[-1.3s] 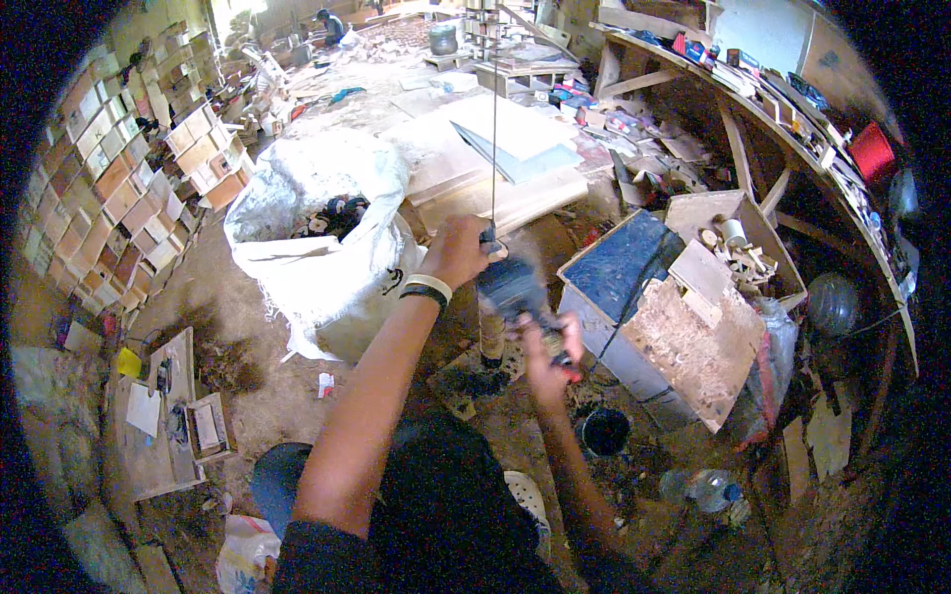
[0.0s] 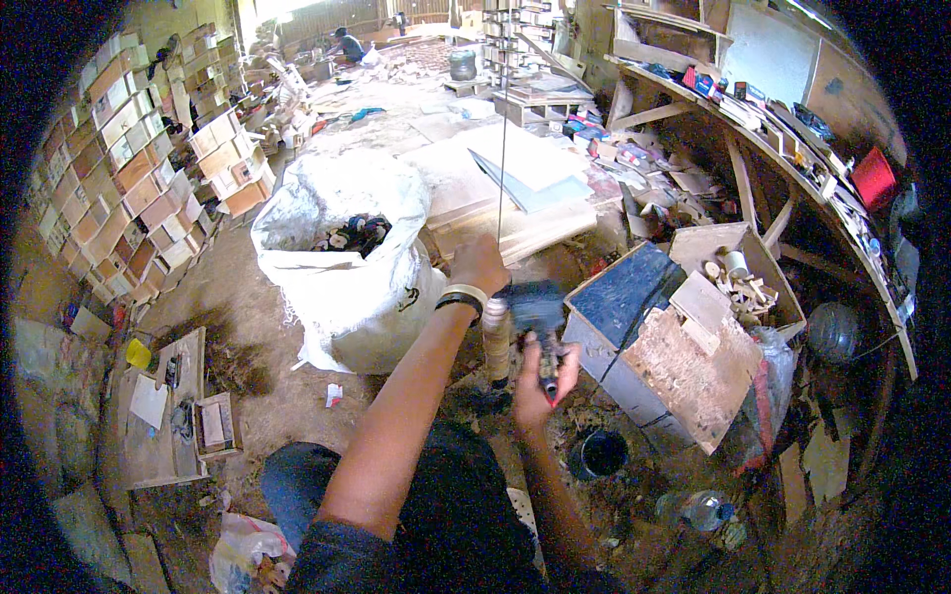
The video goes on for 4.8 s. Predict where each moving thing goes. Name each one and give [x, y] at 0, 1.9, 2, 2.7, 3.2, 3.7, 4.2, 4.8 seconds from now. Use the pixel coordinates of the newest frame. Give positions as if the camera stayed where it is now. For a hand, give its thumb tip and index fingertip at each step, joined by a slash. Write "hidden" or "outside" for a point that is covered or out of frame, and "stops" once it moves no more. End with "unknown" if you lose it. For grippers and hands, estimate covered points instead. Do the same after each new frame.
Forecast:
wide paintbrush with red-tipped handle: [541, 330] [512, 393] [512, 394] [535, 337] [507, 396] [514, 382] [519, 372] [515, 390]
left hand: [499, 270]/[487, 249] [512, 276]/[504, 262] [516, 275]/[507, 262] [519, 265]/[508, 254] [509, 262]/[499, 251] [506, 268]/[497, 257] [492, 275]/[483, 255] [507, 276]/[497, 261]
right hand: [522, 342]/[536, 354] [517, 401]/[520, 392] [512, 412]/[514, 405] [535, 371]/[538, 361] [507, 404]/[513, 405] [520, 397]/[519, 387] [524, 374]/[526, 369] [519, 394]/[520, 399]

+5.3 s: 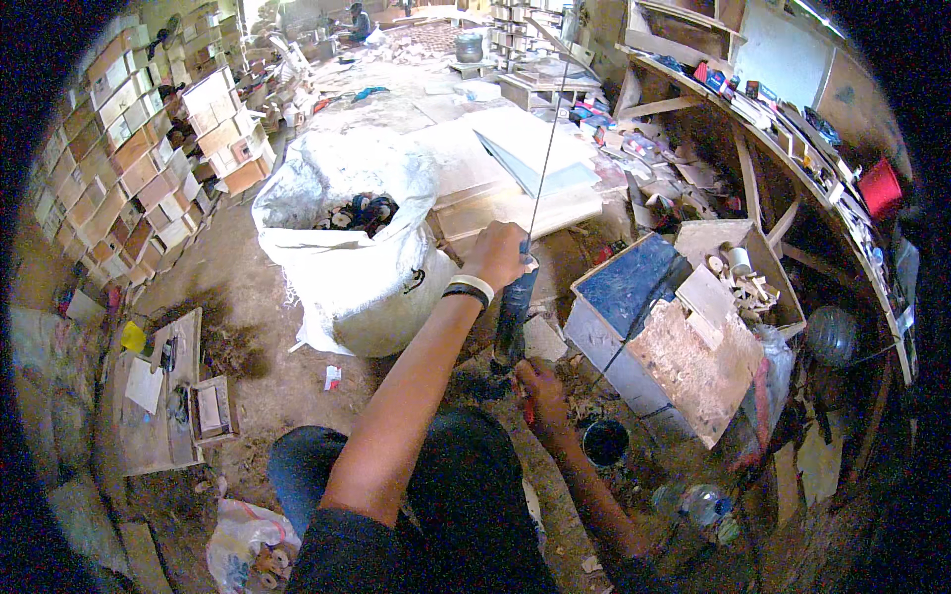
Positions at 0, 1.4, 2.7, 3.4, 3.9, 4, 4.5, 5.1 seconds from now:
wide paintbrush with red-tipped handle: [516, 368] [631, 418] [697, 408] [710, 427] [629, 451] [629, 446] [530, 367] [525, 379]
left hand: [527, 261]/[516, 251] [506, 261]/[504, 256] [515, 264]/[507, 254] [504, 261]/[493, 245] [501, 261]/[492, 246] [500, 262]/[495, 251] [520, 264]/[515, 257] [536, 270]/[525, 260]
right hand: [516, 370]/[520, 372] [628, 431]/[645, 406] [695, 423]/[715, 401] [695, 467]/[711, 451] [629, 457]/[639, 460] [623, 449]/[633, 453] [528, 383]/[531, 373] [525, 378]/[531, 378]

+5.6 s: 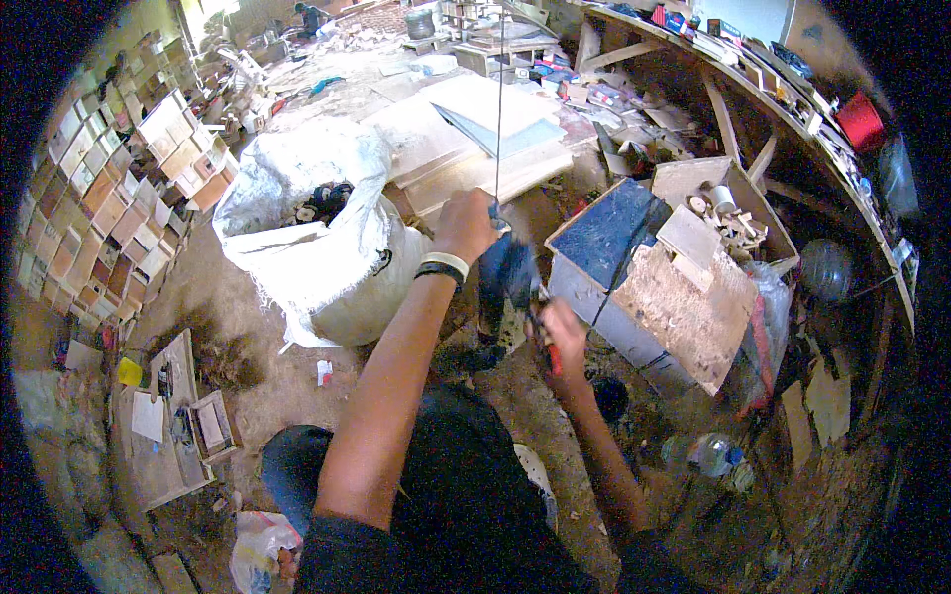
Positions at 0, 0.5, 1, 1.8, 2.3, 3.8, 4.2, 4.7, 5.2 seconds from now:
wide paintbrush with red-tipped handle: [532, 300] [529, 286] [517, 295] [505, 339] [517, 324] [503, 352] [503, 349] [498, 336] [497, 310]
stack of wooden discs on a metal rod: [493, 279] [482, 280] [477, 281] [481, 269] [475, 275] [486, 277] [491, 272] [490, 270] [486, 264]
left hand: [496, 226]/[488, 215] [476, 227]/[470, 213] [462, 222]/[457, 208] [463, 223]/[467, 200] [456, 221]/[456, 205] [482, 220]/[476, 210] [495, 217]/[488, 206] [492, 211]/[484, 202] [482, 215]/[466, 199]
right hand: [529, 331]/[537, 325] [531, 317]/[532, 306] [524, 320]/[520, 313] [509, 364]/[512, 349] [515, 353]/[521, 338] [505, 359]/[508, 358] [503, 355]/[507, 352] [495, 348]/[499, 350] [499, 331]/[504, 337]

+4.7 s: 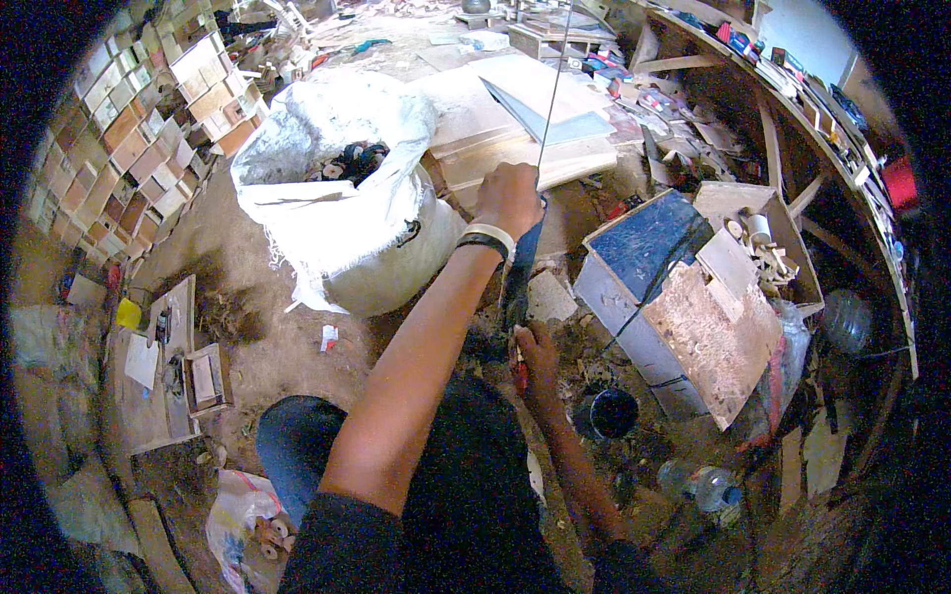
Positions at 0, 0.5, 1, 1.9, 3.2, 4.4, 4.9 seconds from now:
wide paintbrush with red-tipped handle: [517, 330] [522, 303] [540, 283] [534, 309] [545, 279] [533, 296] [526, 329]
left hand: [534, 198]/[527, 187] [523, 200]/[508, 180] [528, 206]/[522, 181] [523, 208]/[509, 191] [514, 210]/[502, 189] [522, 203]/[513, 183] [523, 205]/[512, 187]
right hand: [513, 341]/[516, 343] [520, 325]/[524, 331] [542, 321]/[546, 312] [542, 321]/[550, 315] [532, 316]/[542, 315] [537, 320]/[537, 318] [519, 340]/[527, 332]

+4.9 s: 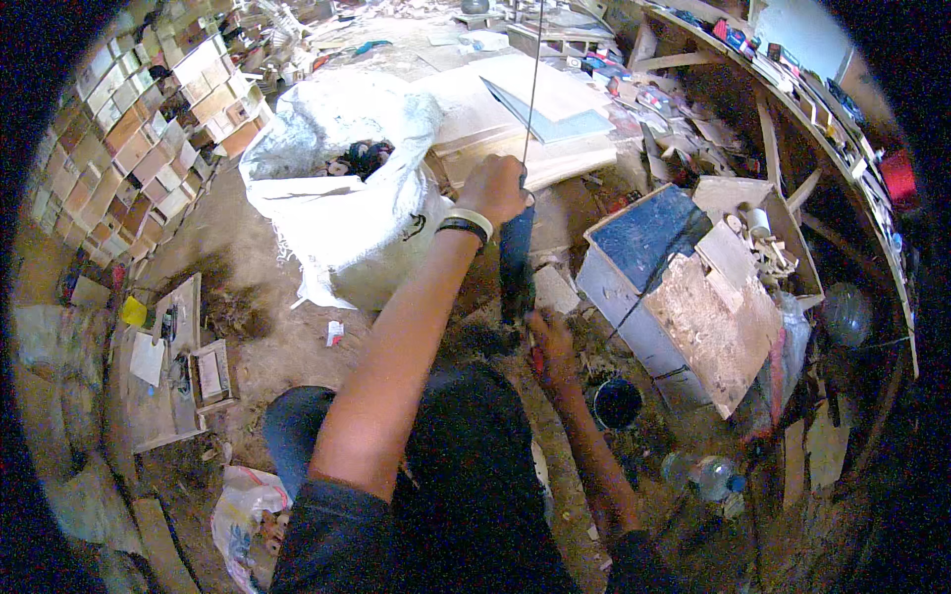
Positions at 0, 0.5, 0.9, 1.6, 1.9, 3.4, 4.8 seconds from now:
wide paintbrush with red-tipped handle: [529, 321] [527, 332] [520, 342] [538, 332] [533, 339] [535, 326] [539, 338]
stack of wooden discs on a metal rod: [514, 255] [523, 259] [519, 253] [501, 257] [491, 260] [508, 250] [508, 258]
left hand: [525, 199]/[514, 182] [543, 197]/[530, 182] [531, 194]/[520, 179] [501, 193]/[479, 179] [475, 197]/[460, 187] [511, 194]/[490, 179] [509, 202]/[492, 180]
right hand: [523, 332]/[530, 324] [525, 335]/[529, 337] [521, 343]/[524, 341] [533, 343]/[543, 338] [525, 344]/[536, 338] [531, 330]/[541, 325] [540, 336]/[551, 332]

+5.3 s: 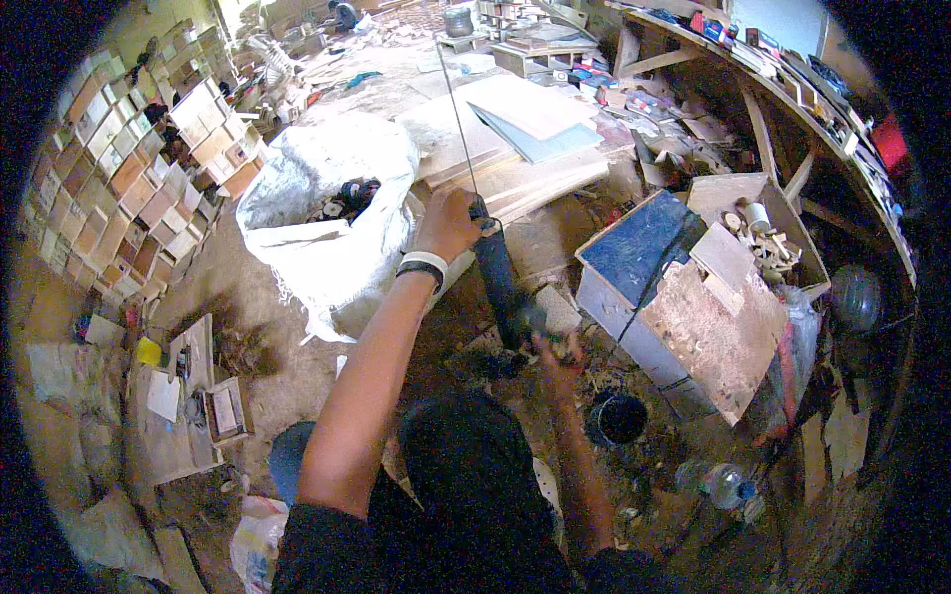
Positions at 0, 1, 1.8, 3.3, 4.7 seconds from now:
wide paintbrush with red-tipped handle: [541, 327] [540, 284] [547, 354] hidden hidden
stack of wooden discs on a metal rod: [498, 279] [498, 285] [500, 286] [460, 186] [535, 12]
left hand: [475, 220]/[473, 206] [483, 219]/[467, 202] [492, 226]/[479, 209] [309, 45]/[318, 61] [434, 155]/[433, 135]
right hand: [540, 335]/[552, 332] [539, 304]/[551, 306] [545, 347]/[559, 346] [598, 311]/[593, 310] unknown

